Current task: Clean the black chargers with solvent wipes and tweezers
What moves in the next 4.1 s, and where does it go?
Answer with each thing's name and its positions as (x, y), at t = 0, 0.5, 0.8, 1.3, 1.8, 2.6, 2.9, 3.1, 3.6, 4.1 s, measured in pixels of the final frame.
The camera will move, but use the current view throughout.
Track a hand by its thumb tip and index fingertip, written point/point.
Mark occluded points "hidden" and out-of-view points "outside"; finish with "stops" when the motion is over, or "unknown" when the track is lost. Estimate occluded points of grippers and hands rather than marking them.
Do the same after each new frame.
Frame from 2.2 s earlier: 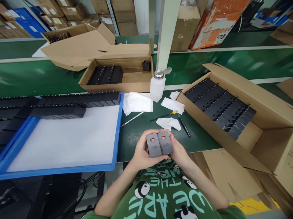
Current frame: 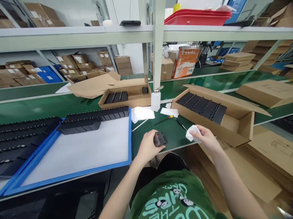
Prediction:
black charger: (157, 141) (162, 131) stops
black charger: (163, 139) (165, 137) (165, 137) (165, 137) (165, 137) (165, 137) (165, 137) (165, 137) (165, 137) (167, 135)
white wipe: (193, 133) (197, 128) (189, 120) (187, 116) (178, 99) (170, 97) (168, 96) (168, 97) (177, 103) (179, 114)
solvent bottle with metal cap: (156, 100) (156, 100) (156, 100) (157, 106) (162, 95) (161, 87) (160, 87) (159, 89) (156, 100) (157, 99)
left hand: (164, 146)/(161, 137) (157, 101)/(154, 97) (158, 99)/(157, 97) (160, 106)/(158, 103) (162, 102)/(159, 92) (154, 93)/(156, 84) (154, 94)/(156, 84) (156, 97)/(155, 87) (159, 101)/(157, 97) (167, 140)/(162, 124)
right hand: (189, 132)/(189, 133) (195, 127)/(191, 129) (187, 119)/(183, 121) (186, 113)/(180, 115) (175, 97)/(174, 101) (171, 91)/(167, 92) (169, 91)/(166, 92) (169, 91)/(166, 92) (176, 103)/(177, 100) (180, 114)/(179, 115)

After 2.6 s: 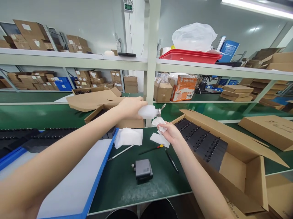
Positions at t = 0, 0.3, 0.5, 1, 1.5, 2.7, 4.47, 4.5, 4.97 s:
black charger: (142, 167) (142, 167) (142, 167) (142, 167) (145, 168) (135, 187) (129, 188) (129, 188) (132, 188)
black charger: (146, 177) (146, 177) (146, 177) (146, 177) (150, 173) (150, 182) (141, 188) (141, 192) (144, 189)
white wipe: (159, 123) (158, 123) (158, 124) (167, 132) (166, 148) (139, 186) (146, 170) (142, 171) (147, 189)
solvent bottle with metal cap: (149, 112) (149, 112) (147, 114) (147, 124) stops
left hand: (141, 118)/(145, 108) (141, 119)/(145, 108) (143, 122)/(144, 111) (150, 125)/(148, 120) (147, 184)/(147, 156) (146, 196)/(143, 175) (141, 196)/(135, 174) (141, 196)/(134, 174) (145, 201)/(138, 176)
right hand: (160, 118)/(157, 117) (159, 118)/(155, 118) (159, 117)/(156, 117) (166, 132)/(167, 128) (167, 148)/(166, 148) (149, 197)/(136, 199) (155, 176)/(144, 172) (152, 176)/(142, 174) (159, 190)/(151, 200)

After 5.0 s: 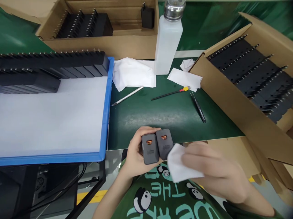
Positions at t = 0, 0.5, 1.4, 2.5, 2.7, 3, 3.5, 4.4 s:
black charger: (150, 148) (151, 146) (142, 146) (143, 160) (142, 161) (140, 160) stops
black charger: (165, 144) (166, 138) (158, 141) (161, 154) (160, 154) (158, 154) stops
white wipe: (181, 164) (171, 187) (175, 117) stops
black tweezers: (198, 107) (198, 107) (255, 106) (240, 185) (238, 183) (229, 174) (216, 168) (220, 169)
left hand: (169, 160)/(158, 134) (169, 151)/(154, 130) (163, 156)/(148, 130) (162, 168)/(150, 139) (161, 169)/(148, 139) (160, 170)/(146, 139) stops
right hand: (198, 161)/(186, 175) (193, 182)/(183, 191) (249, 110)/(259, 95) (204, 188)/(196, 179) (203, 188)/(194, 181) (202, 182)/(191, 178) (198, 179)/(186, 175) (198, 176)/(190, 170)

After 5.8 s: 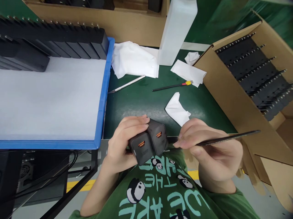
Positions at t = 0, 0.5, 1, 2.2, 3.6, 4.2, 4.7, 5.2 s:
black charger: (141, 149) (143, 143) (149, 147) (147, 142) (147, 137) (142, 131) (138, 133) (134, 135)
black charger: (158, 138) (160, 137) (162, 132) (160, 128) (162, 131) (157, 124) (152, 126) (147, 128)
black tweezers: (215, 141) (218, 143) (197, 146) (194, 156) (212, 117) (273, 128) (281, 138) (291, 152)
left hand: (154, 149)/(151, 129) (160, 152)/(150, 124) (165, 154)/(157, 128) (163, 151)/(156, 125) (155, 141)/(152, 122) (156, 133)/(150, 116) unknown
right hand: (186, 151)/(181, 149) (187, 152)/(181, 149) (167, 146)/(162, 143) (162, 150)/(155, 154) (208, 120)/(198, 124) (268, 127)/(269, 122) unknown

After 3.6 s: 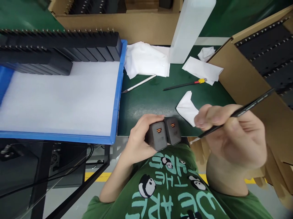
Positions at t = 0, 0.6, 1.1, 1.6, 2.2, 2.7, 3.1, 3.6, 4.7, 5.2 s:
black charger: (158, 136) (165, 130) (177, 133) (197, 137) (165, 122) (156, 127) (149, 126) (141, 126) (153, 125) (155, 133)
black charger: (173, 130) (179, 123) (190, 125) (208, 128) (178, 117) (171, 121) (164, 120) (155, 121) (167, 119) (165, 123)
white wipe: (187, 109) (187, 109) (187, 109) (187, 109) (187, 109) (187, 109) (187, 109) (187, 109) (160, 162) (167, 142)
black tweezers: (231, 117) outside outside outside (218, 186) (274, 89) (216, 68) (221, 101) (218, 104) (218, 104)
left hand: (166, 140)/(164, 121) (167, 132)/(161, 115) unknown
right hand: (227, 121)/(215, 124) outside unknown

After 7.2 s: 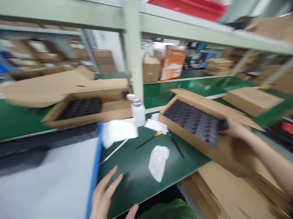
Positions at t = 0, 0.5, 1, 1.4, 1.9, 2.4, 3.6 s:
row of black chargers: (24, 159) (24, 159) (24, 159) (33, 166) (116, 180) (148, 163) (143, 171)

